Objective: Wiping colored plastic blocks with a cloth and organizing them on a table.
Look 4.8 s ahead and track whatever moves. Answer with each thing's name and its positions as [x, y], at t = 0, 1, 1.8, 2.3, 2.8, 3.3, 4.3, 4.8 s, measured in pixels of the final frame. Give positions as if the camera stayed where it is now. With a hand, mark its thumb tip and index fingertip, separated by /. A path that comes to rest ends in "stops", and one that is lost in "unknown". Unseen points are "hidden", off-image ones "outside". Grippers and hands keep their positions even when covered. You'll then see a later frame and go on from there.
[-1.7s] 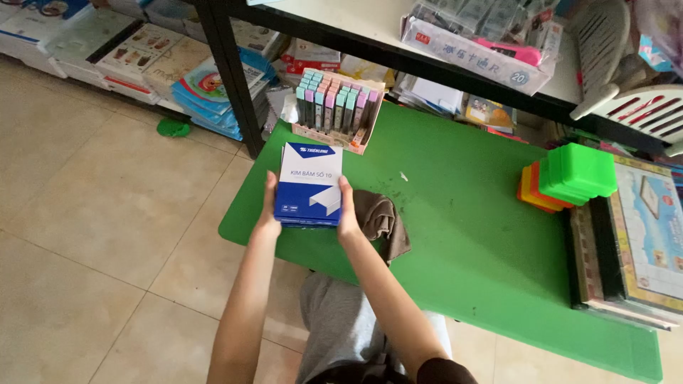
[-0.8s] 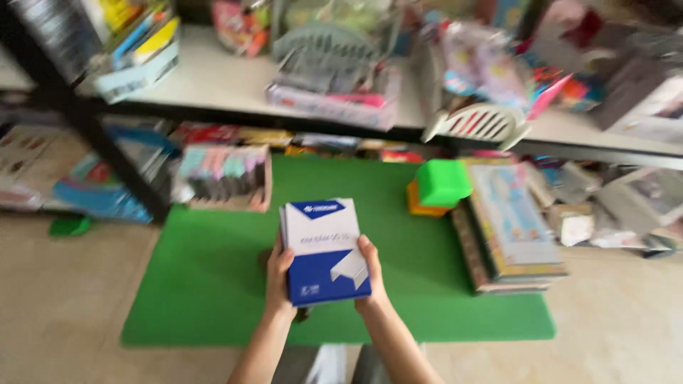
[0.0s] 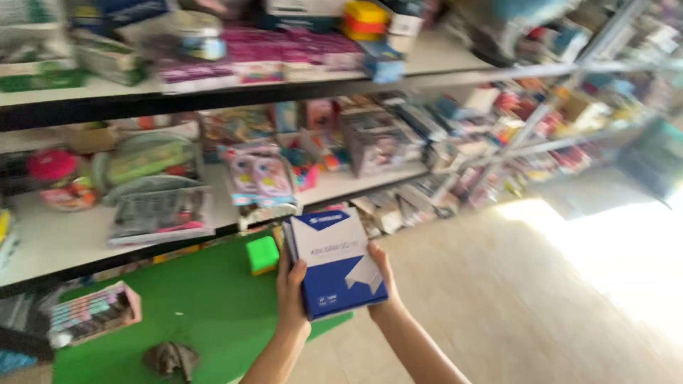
stack of blue and white staple boxes: [335, 262] [554, 222] outside outside outside outside outside outside
left hand: [303, 266]/[292, 240] [444, 208]/[405, 182] [555, 107]/[535, 109] [666, 117]/[625, 84] [645, 110]/[638, 86] outside [667, 100]/[679, 62] [645, 115]/[639, 79]
right hand: [376, 251]/[354, 252] [500, 197]/[462, 194] [613, 110]/[556, 121] [642, 139]/[636, 109] [664, 119]/[679, 90] [650, 92]/[666, 68] [678, 84]/outside [643, 92]/[670, 55]

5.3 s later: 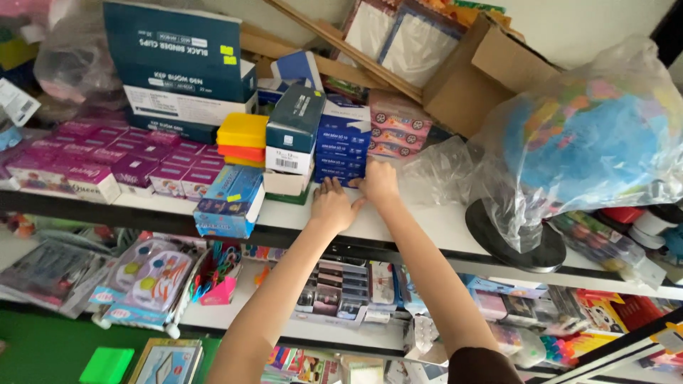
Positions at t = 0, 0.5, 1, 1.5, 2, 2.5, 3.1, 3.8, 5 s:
stack of blue and white staple boxes: [343, 143] [339, 143] [278, 195] [278, 195] hidden hidden hidden hidden hidden
brown cloth: hidden outside outside outside outside outside outside outside [38, 348]
green plastic block: [107, 366] [107, 366] [107, 366] [107, 366] [107, 366] [107, 366] [107, 366] [153, 277] [130, 309]
left hand: [365, 199]/[331, 176] [355, 205]/[332, 177] [293, 246]/[288, 212] [248, 309]/[248, 274] [238, 337]/[239, 302] [204, 338]/[208, 306] [136, 353]/[141, 323] [160, 288]/[154, 271] [124, 320]/[136, 310]
right hand: [352, 183]/[369, 162] [356, 164]/[375, 156] [309, 235]/[328, 202] [263, 305]/[279, 264] [260, 328]/[275, 294] [231, 340]/[254, 301] [153, 348]/[168, 318] [182, 275]/[193, 261] [180, 306]/[187, 293]

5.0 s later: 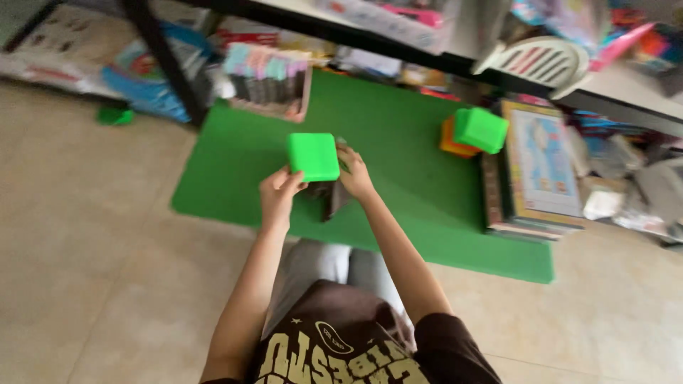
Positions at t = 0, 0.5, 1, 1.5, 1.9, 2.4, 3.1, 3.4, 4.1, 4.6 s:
brown cloth: [333, 194] [329, 163] [302, 176] [305, 175] [302, 168] [334, 163] [351, 161] [339, 153] [377, 160] [344, 199]
green plastic block: [314, 157] [312, 184] [316, 193] [319, 202] [322, 209] [323, 182] [334, 191] [333, 200] [340, 186] [326, 178]
left hand: [300, 172]/[302, 161] [293, 192]/[298, 193] [314, 183]/[312, 179] [307, 201]/[301, 169] [298, 187]/[288, 171] [324, 181]/[307, 176] [338, 193]/[338, 178] [335, 191]/[330, 175] [332, 186]/[329, 171] [309, 175]/[309, 161]
right hand: [340, 158]/[339, 143] [348, 163]/[352, 152] [318, 177]/[314, 170] [312, 189]/[309, 171] [300, 165]/[309, 165] [342, 176]/[346, 165] [352, 167]/[354, 159] [347, 151]/[344, 149] [393, 146]/[376, 146] [359, 178]/[346, 172]

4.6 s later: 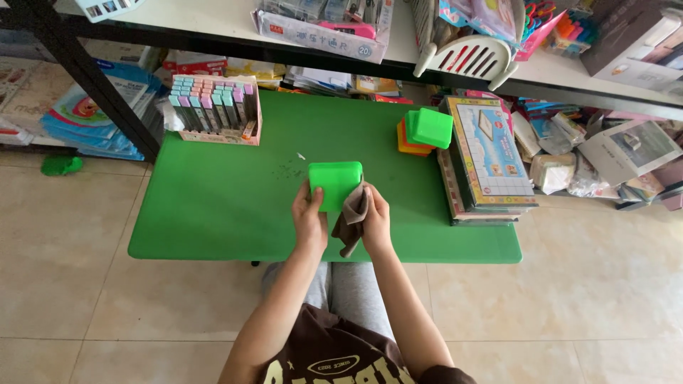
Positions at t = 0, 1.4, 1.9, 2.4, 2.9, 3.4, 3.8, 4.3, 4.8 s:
brown cloth: [352, 218] [349, 225] [393, 189] [368, 188] [363, 179] [365, 175] [339, 195] [359, 245] [361, 205]
green plastic block: [335, 186] [349, 187] [357, 196] [357, 203] [358, 205] [367, 204] [377, 207] [364, 189] [347, 203]
left hand: [318, 188]/[318, 173] [325, 185]/[335, 191] [338, 189]/[346, 194] [368, 195]/[346, 166] [367, 200]/[350, 164] [388, 222]/[371, 171] [393, 228]/[389, 182] [386, 220]/[369, 163] [363, 232]/[344, 180]
right hand: [368, 190]/[354, 183] [360, 212]/[366, 195] [402, 189]/[393, 177] [370, 201]/[351, 190] [372, 193]/[359, 177] [371, 189]/[359, 174] [390, 202]/[370, 183] [368, 206]/[353, 207] [372, 195]/[372, 192]

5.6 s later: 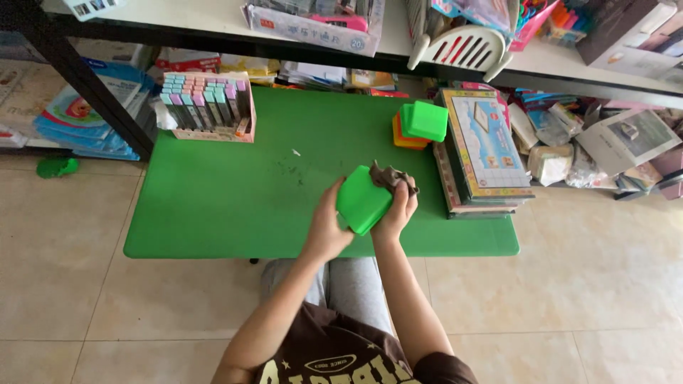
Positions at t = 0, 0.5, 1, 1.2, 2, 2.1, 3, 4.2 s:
brown cloth: [391, 179] [383, 165] [352, 179] [364, 191] [346, 203] [343, 205] [406, 173] [328, 188]
green plastic block: [363, 199] [356, 214] [358, 210] [330, 188] [290, 171] [288, 166] [282, 171] [282, 171]
green plastic block: [428, 121] [428, 121] [428, 121] [428, 121] [428, 121] [428, 121] [417, 126] [340, 224]
left hand: [362, 227]/[340, 179] [363, 247]/[355, 185] [371, 241]/[352, 188] [351, 220]/[330, 172] [297, 198]/[285, 158] [295, 196]/[284, 153] [342, 200]/[338, 174] [332, 199]/[352, 192]
right hand: [401, 185]/[394, 175] [410, 161]/[385, 158] [367, 175]/[365, 172] [358, 179]/[361, 173] [339, 205]/[344, 195] [333, 199]/[346, 192] [430, 146]/[424, 150] [343, 197]/[343, 175]

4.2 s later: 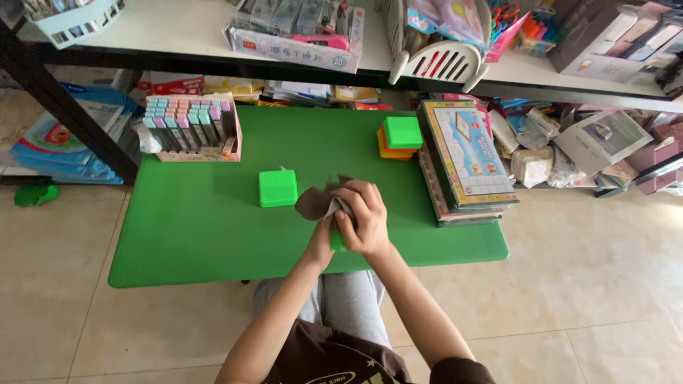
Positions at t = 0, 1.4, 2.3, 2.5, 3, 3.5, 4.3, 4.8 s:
brown cloth: [324, 202] [366, 195] [348, 183] [349, 252] [349, 242] [364, 196] [376, 208] [334, 202]
green plastic block: [337, 237] [340, 218] [353, 233] [343, 204] [328, 208] [339, 220] [342, 228] [337, 241]
left hand: [328, 212]/[348, 204] [315, 214]/[338, 194] [357, 246]/[342, 196] [362, 236]/[333, 177] [355, 229]/[300, 181] [345, 245]/[325, 193] [349, 247]/[336, 197] [326, 229]/[341, 208]
right hand: [340, 209]/[339, 189] [381, 169]/[369, 174] [366, 190]/[354, 192] [358, 207]/[344, 198] [361, 222]/[352, 212] [367, 200]/[355, 201] [395, 193]/[382, 196] [346, 212]/[343, 199]

